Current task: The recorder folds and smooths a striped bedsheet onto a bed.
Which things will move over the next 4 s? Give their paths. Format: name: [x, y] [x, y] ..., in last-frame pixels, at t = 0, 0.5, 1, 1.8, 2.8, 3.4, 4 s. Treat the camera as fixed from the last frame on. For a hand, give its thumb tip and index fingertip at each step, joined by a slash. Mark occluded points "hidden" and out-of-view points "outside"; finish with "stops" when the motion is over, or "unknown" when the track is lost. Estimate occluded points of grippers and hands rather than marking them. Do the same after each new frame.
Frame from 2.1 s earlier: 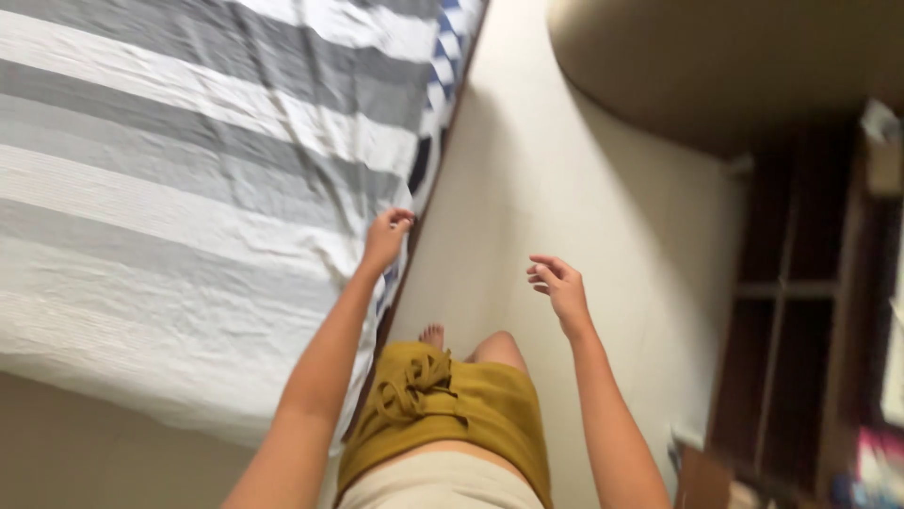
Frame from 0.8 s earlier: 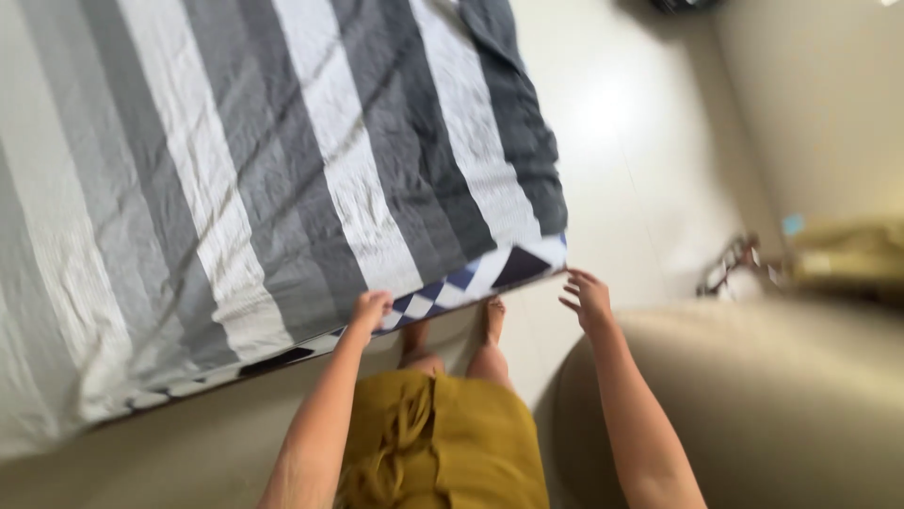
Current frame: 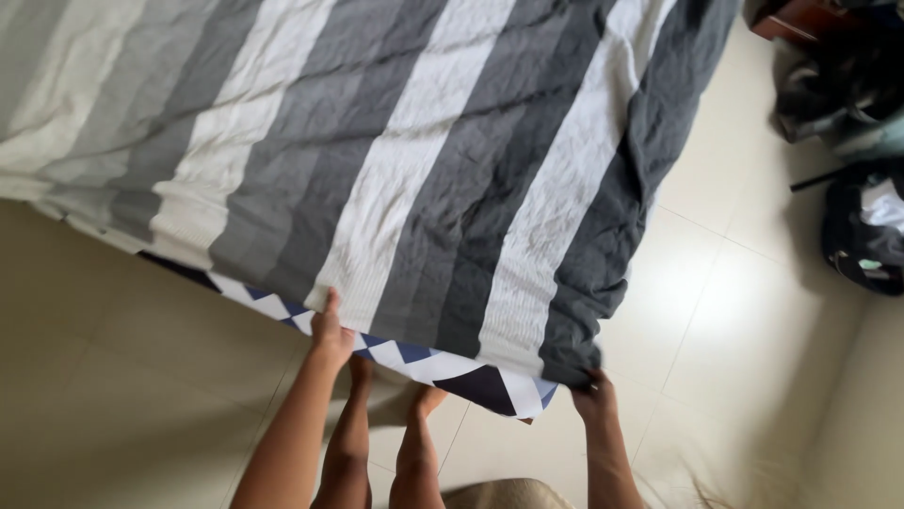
gray and white striped bedsheet: [395, 156] [385, 174] [372, 160] [307, 112] outside [52, 3] outside
left hand: [333, 289]/[339, 289] [370, 354]/[350, 347] [365, 382]/[362, 383] [172, 256]/[197, 259] outside outside outside

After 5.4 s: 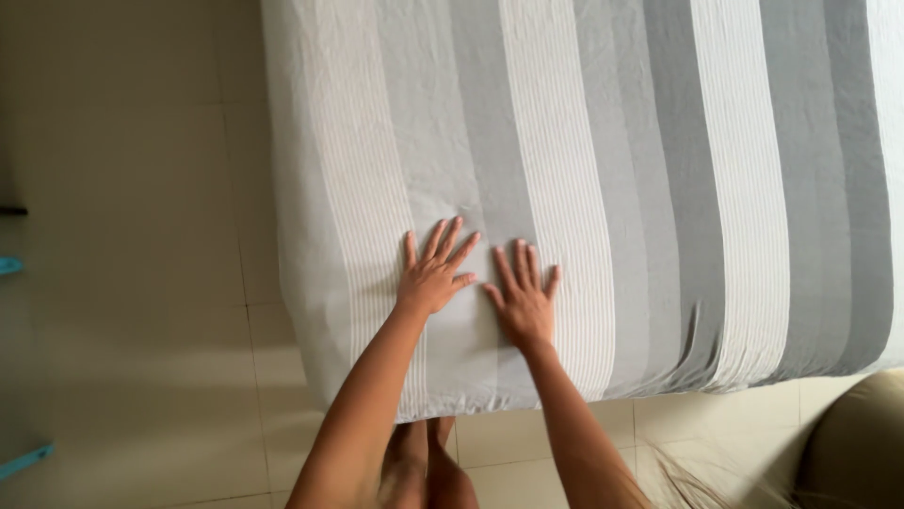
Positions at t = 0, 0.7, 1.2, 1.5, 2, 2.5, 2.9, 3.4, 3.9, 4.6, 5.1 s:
gray and white striped bedsheet: [586, 191] [660, 201] [723, 221] [729, 229] [727, 204] [744, 194] [793, 203] [856, 229] [882, 202] outside outside
left hand: [475, 276]/[476, 234] [533, 287]/[506, 240] [749, 318]/[749, 274] [721, 339]/[727, 298] [699, 356]/[711, 325] [779, 251]/[798, 222] [853, 311]/[871, 283] outside outside outside outside
right hand: [485, 286]/[499, 249] [609, 272]/[625, 239] [733, 338]/[741, 309] [805, 363]/[817, 338] [709, 266]/[724, 229] [850, 261]/[871, 237] [867, 293]/[879, 265] outside outside outside outside

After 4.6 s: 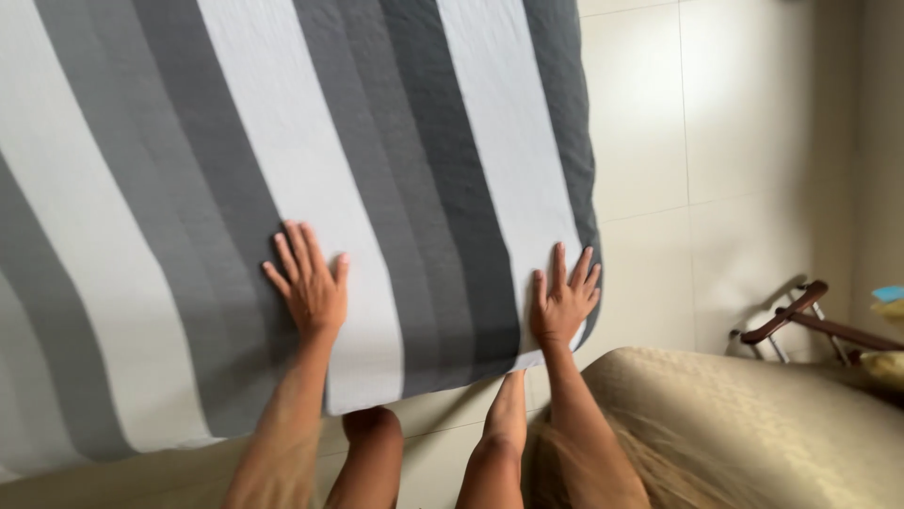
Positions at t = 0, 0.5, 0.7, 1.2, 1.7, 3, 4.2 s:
gray and white striped bedsheet: [297, 212] [449, 229] [467, 211] [450, 120] [361, 88] outside outside
left hand: [349, 257]/[303, 227] [589, 281]/[588, 247] [622, 273]/[620, 244] [632, 125]/[610, 89] [423, 125]/[381, 155] outside outside
right hand: [536, 271]/[557, 246] [665, 299]/[655, 277] [725, 297]/[710, 275] [785, 168]/[767, 144] [611, 24]/outside outside outside

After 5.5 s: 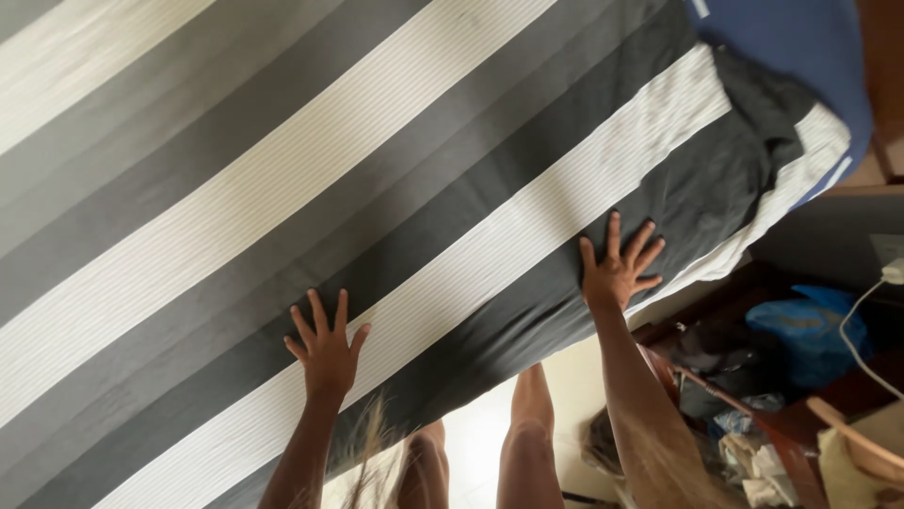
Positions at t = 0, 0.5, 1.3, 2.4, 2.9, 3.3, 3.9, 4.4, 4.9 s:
gray and white striped bedsheet: [353, 212] [447, 139] [543, 103] [464, 154] [383, 215] [353, 232] [396, 264] [408, 306] [411, 307]
left hand: [371, 330]/[344, 296] [514, 271]/[477, 243] [674, 161]/[664, 126] [536, 57]/[537, 58] [399, 198]/[415, 179] [430, 228]/[416, 202] [500, 334]/[486, 337] [502, 363]/[498, 366] [514, 378]/[509, 380]
right hand: [578, 242]/[611, 215] [748, 143]/[778, 115] [880, 159]/[875, 166] [700, 309]/[684, 303] [611, 348]/[608, 345] [533, 392]/[517, 372] [661, 280]/[673, 267] [681, 293]/[676, 280] [675, 296]/[683, 295]

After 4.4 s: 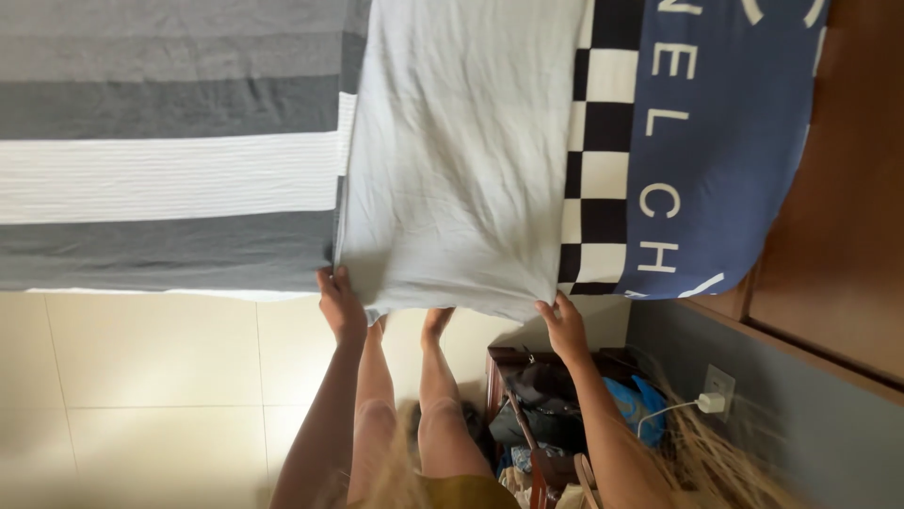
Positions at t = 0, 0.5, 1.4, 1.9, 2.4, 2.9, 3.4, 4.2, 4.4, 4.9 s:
gray and white striped bedsheet: [282, 156] [289, 166] [273, 163] [285, 150] [286, 141] [287, 134] [273, 140] [138, 116] [98, 98] outside
left hand: [342, 268]/[339, 272] [350, 294]/[346, 296] [332, 313]/[311, 299] [440, 231]/[441, 194] [362, 208]/[335, 176] [420, 190]/[410, 147] [355, 216]/[338, 171] [71, 272]/[51, 221] outside outside
right hand: [535, 304]/[540, 294] [534, 313]/[542, 317] [541, 323]/[561, 308] [462, 226]/[472, 193] [517, 220]/[543, 191] [458, 188]/[479, 151] [507, 202]/[538, 171] [146, 285]/[93, 254] [109, 274]/[54, 271] outside

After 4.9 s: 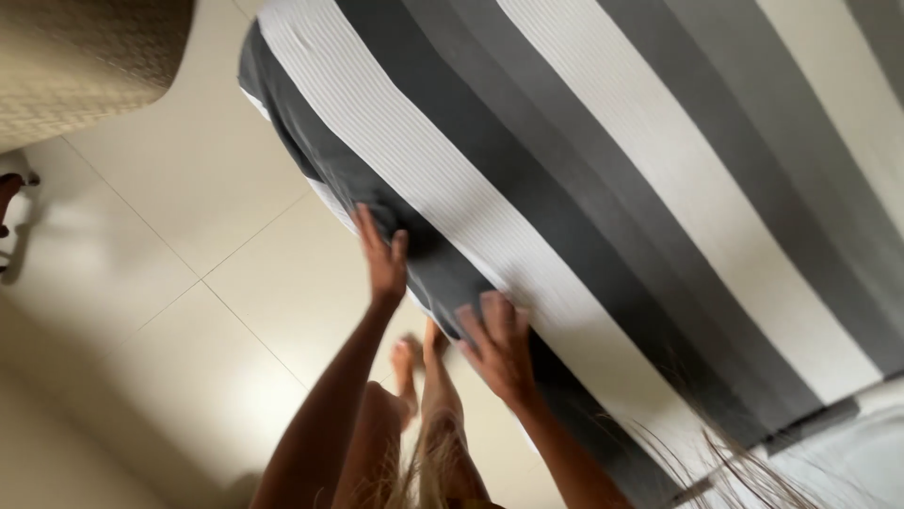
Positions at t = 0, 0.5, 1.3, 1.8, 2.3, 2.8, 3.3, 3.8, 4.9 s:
gray and white striped bedsheet: [629, 205] [590, 160] [533, 91] [580, 96] [619, 37] outside outside outside outside
left hand: [399, 233]/[359, 207] [285, 137]/[323, 174] [331, 20]/[340, 20] [335, 22]/[335, 57] outside outside outside outside outside
right hand: [463, 344]/[469, 308] [477, 232]/[518, 229] [299, 48]/[341, 31] [347, 19]/[384, 17] outside outside/[452, 47] outside outside outside

